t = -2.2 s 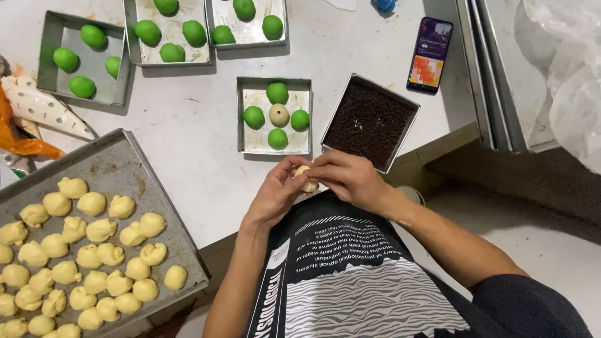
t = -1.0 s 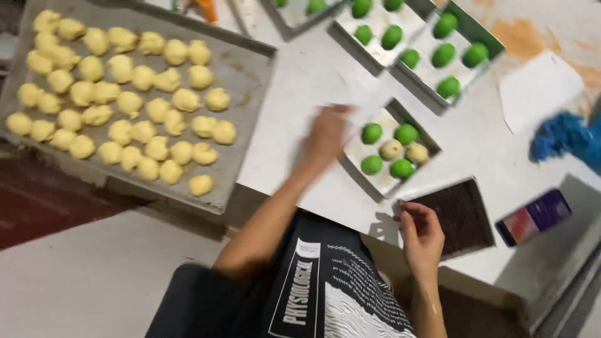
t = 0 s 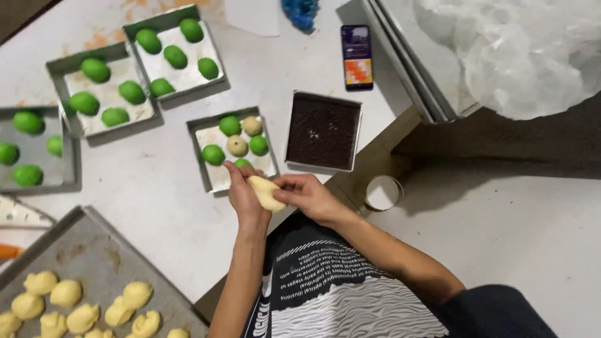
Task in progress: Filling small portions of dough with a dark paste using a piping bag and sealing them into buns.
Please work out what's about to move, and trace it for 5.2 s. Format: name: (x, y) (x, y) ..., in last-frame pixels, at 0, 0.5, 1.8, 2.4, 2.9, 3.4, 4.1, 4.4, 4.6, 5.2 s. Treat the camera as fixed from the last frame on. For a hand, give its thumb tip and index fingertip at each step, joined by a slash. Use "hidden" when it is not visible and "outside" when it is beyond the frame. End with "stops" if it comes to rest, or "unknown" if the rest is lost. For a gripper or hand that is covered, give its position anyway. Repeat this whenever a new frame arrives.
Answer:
pale yellow dough ball: (266, 192) (290, 152) (278, 171) (247, 192) (288, 169) (279, 177) (238, 222) (232, 179) (209, 131) (206, 134)
left hand: (221, 162)/(247, 180) (307, 154)/(292, 138) (281, 175)/(273, 153) (246, 183)/(249, 174) (295, 170)/(290, 152) (286, 181)/(270, 152) (245, 219)/(244, 196) (241, 185)/(229, 167) (218, 134)/(205, 121) (173, 277)/(170, 267)
right hand: (272, 191)/(267, 185) (319, 175)/(319, 145) (274, 168)/(272, 162) (254, 196)/(246, 189) (297, 167)/(291, 162) (285, 172)/(282, 166) (254, 228)/(244, 222) (274, 195)/(267, 177) (312, 182)/(310, 163) (284, 178)/(275, 175)

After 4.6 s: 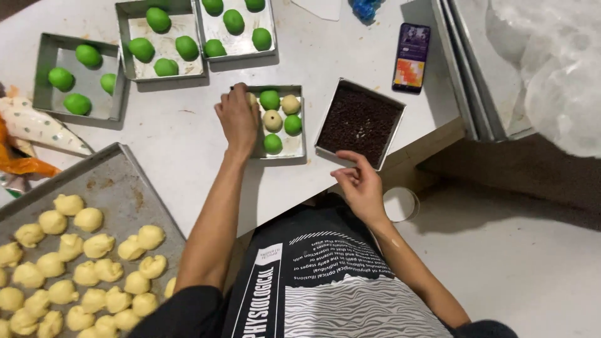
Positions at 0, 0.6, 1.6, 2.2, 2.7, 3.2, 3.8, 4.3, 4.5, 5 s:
pale yellow dough ball: (150, 237) (150, 237) (250, 173) (317, 144) (339, 141) (331, 139) (267, 164) (233, 201) (252, 187) (291, 167)
left hand: (257, 105)/(247, 90) (186, 231)/(184, 221) (204, 153)/(236, 174) (337, 146)/(321, 124) (344, 149)/(340, 121) (333, 147)/(340, 121) (282, 184)/(263, 140) (239, 201)/(231, 175) (243, 186)/(246, 176) (263, 155)/(292, 148)
right hand: (338, 172)/(341, 152) (311, 162)/(304, 157) (251, 180)/(248, 164) (355, 151)/(355, 133) (348, 139)/(345, 128) (356, 130)/(355, 123) (279, 170)/(263, 164) (242, 202)/(234, 201) (256, 189)/(252, 184) (300, 180)/(297, 163)

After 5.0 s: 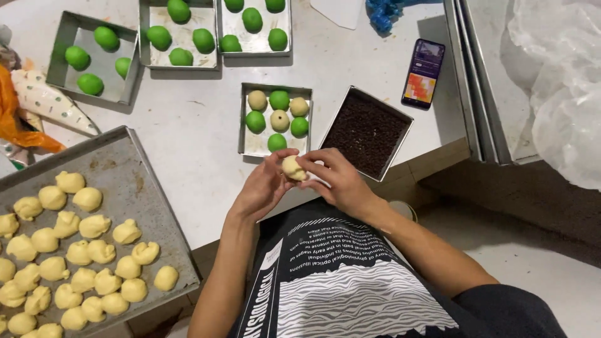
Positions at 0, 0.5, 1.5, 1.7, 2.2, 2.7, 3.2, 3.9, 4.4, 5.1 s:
pale yellow dough ball: (294, 168) (303, 172) (277, 187) (280, 184) (266, 163) (255, 146) stops
pale yellow dough ball: (166, 278) (166, 278) (166, 278) (166, 278) (166, 278) (168, 271) (170, 263) (322, 182) (323, 144) (349, 143)
left hand: (268, 153)/(297, 150) (290, 166)/(308, 155) (277, 187)/(286, 171) (274, 188)/(281, 169) (266, 144)/(263, 138) (168, 258)/(167, 251) (140, 273)/(161, 258) (301, 138)/(324, 151) (343, 148)/(328, 129) (353, 149)/(354, 129)
right hand: (302, 181)/(300, 164) (311, 179)/(302, 169) (287, 193)/(280, 188) (295, 186)/(288, 183) (320, 180)/(319, 163) (202, 236)/(191, 226) (168, 285)/(146, 246) (332, 182)/(329, 175) (360, 153)/(362, 133) (360, 145)/(354, 132)

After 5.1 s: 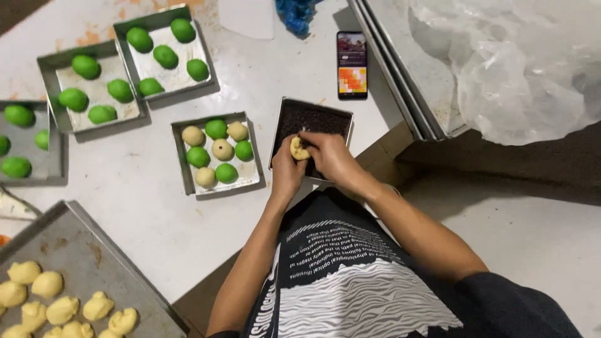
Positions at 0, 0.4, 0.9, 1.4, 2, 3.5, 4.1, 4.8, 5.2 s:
pale yellow dough ball: (237, 131) (237, 131) (237, 131) (237, 131) (237, 131) (237, 131) (237, 131) (236, 129) (253, 11)
pale yellow dough ball: (299, 148) (292, 150) (294, 153) (264, 193) (212, 241) (253, 197) (247, 200) (253, 166) (253, 166)
left hand: (303, 153)/(299, 133) (297, 156)/(294, 134) (297, 157)/(299, 139) (268, 196)/(259, 168) (217, 236)/(216, 213) (256, 204)/(251, 184) (248, 206)/(247, 191) (240, 169)/(237, 168) (195, 176)/(195, 184)
right hand: (308, 148)/(299, 137) (313, 143)/(311, 135) (292, 154)/(293, 149) (271, 197)/(265, 176) (202, 251)/(197, 245) (260, 198)/(248, 187) (263, 201)/(253, 198) (240, 134)/(237, 127) (254, 141)/(267, 141)

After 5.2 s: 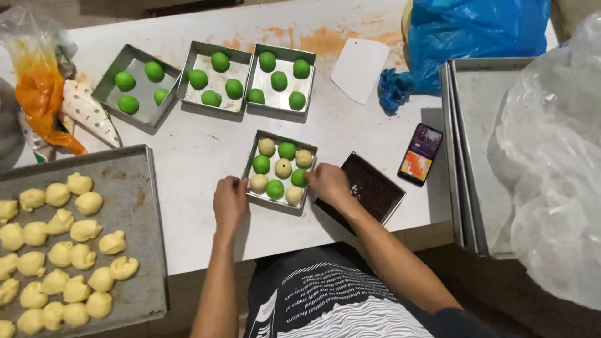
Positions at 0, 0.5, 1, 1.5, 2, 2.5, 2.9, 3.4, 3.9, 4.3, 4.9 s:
square metal pan with green and pale buns: (280, 170) (311, 136) (341, 80) stops
square metal pan with five green buns: (281, 80) (281, 80) (281, 80) (249, 160) (231, 182) stops
pink and green Mero piping bag: (38, 143) (38, 143) (38, 143) (38, 143) (38, 143) (52, 126) outside outside (205, 273) (341, 224) (347, 290)
left hand: (245, 179)/(240, 185) (262, 161)/(257, 153) (179, 271)/(177, 263) (80, 207)/(71, 207) (60, 141)/(43, 140) (61, 124)/(60, 142) outside outside (204, 316)/(213, 244) (331, 287)/(333, 270) (201, 220)/(198, 213)
right hand: (305, 175)/(315, 181) (345, 146)/(344, 150) (333, 94)/(338, 98) (287, 187)/(294, 177) (289, 259)/(294, 249) (249, 250)/(253, 240) (228, 248)/(232, 237) (25, 250)/(19, 149) (232, 275)/(218, 250) (351, 261)/(359, 260) outside/(323, 284)

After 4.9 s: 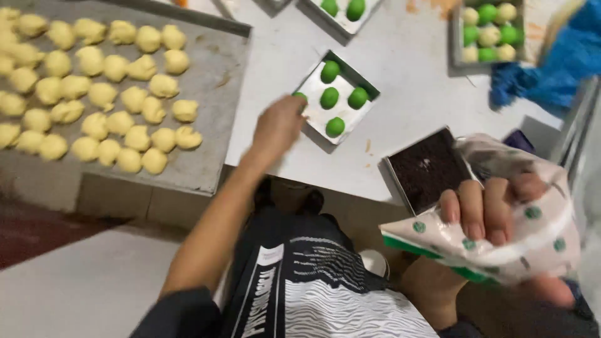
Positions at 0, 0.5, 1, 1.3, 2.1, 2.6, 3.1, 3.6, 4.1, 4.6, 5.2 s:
pale yellow dough ball: (185, 111) (185, 111) (191, 113) (181, 102) (237, 131) (220, 141) (232, 147) (252, 165) (258, 170) (258, 169) (236, 148)
pink and green Mero piping bag: (502, 221) (394, 286) (331, 171) (324, 159) (330, 158) (330, 158) (324, 148) (322, 149) (326, 152) (326, 152) (320, 144)
left hand: (304, 118)/(303, 110) (322, 108)/(329, 106) (192, 122)/(194, 103) (198, 114)/(183, 101) (219, 97)/(240, 128) (241, 163)/(238, 151) (246, 162)/(243, 142) (263, 189)/(264, 168) (268, 196)/(269, 178) (269, 193)/(269, 176) (245, 181)/(248, 149)
right hand: (567, 308)/(530, 196) (379, 315)/(395, 299) (295, 159)/(308, 141) (279, 116)/(299, 136) (244, 143)/(250, 136) (194, 188)/(209, 151) (281, 139)/(282, 132) (293, 132)/(284, 138) (299, 147)/(299, 148) (301, 146)/(302, 147) (255, 152)/(254, 147)

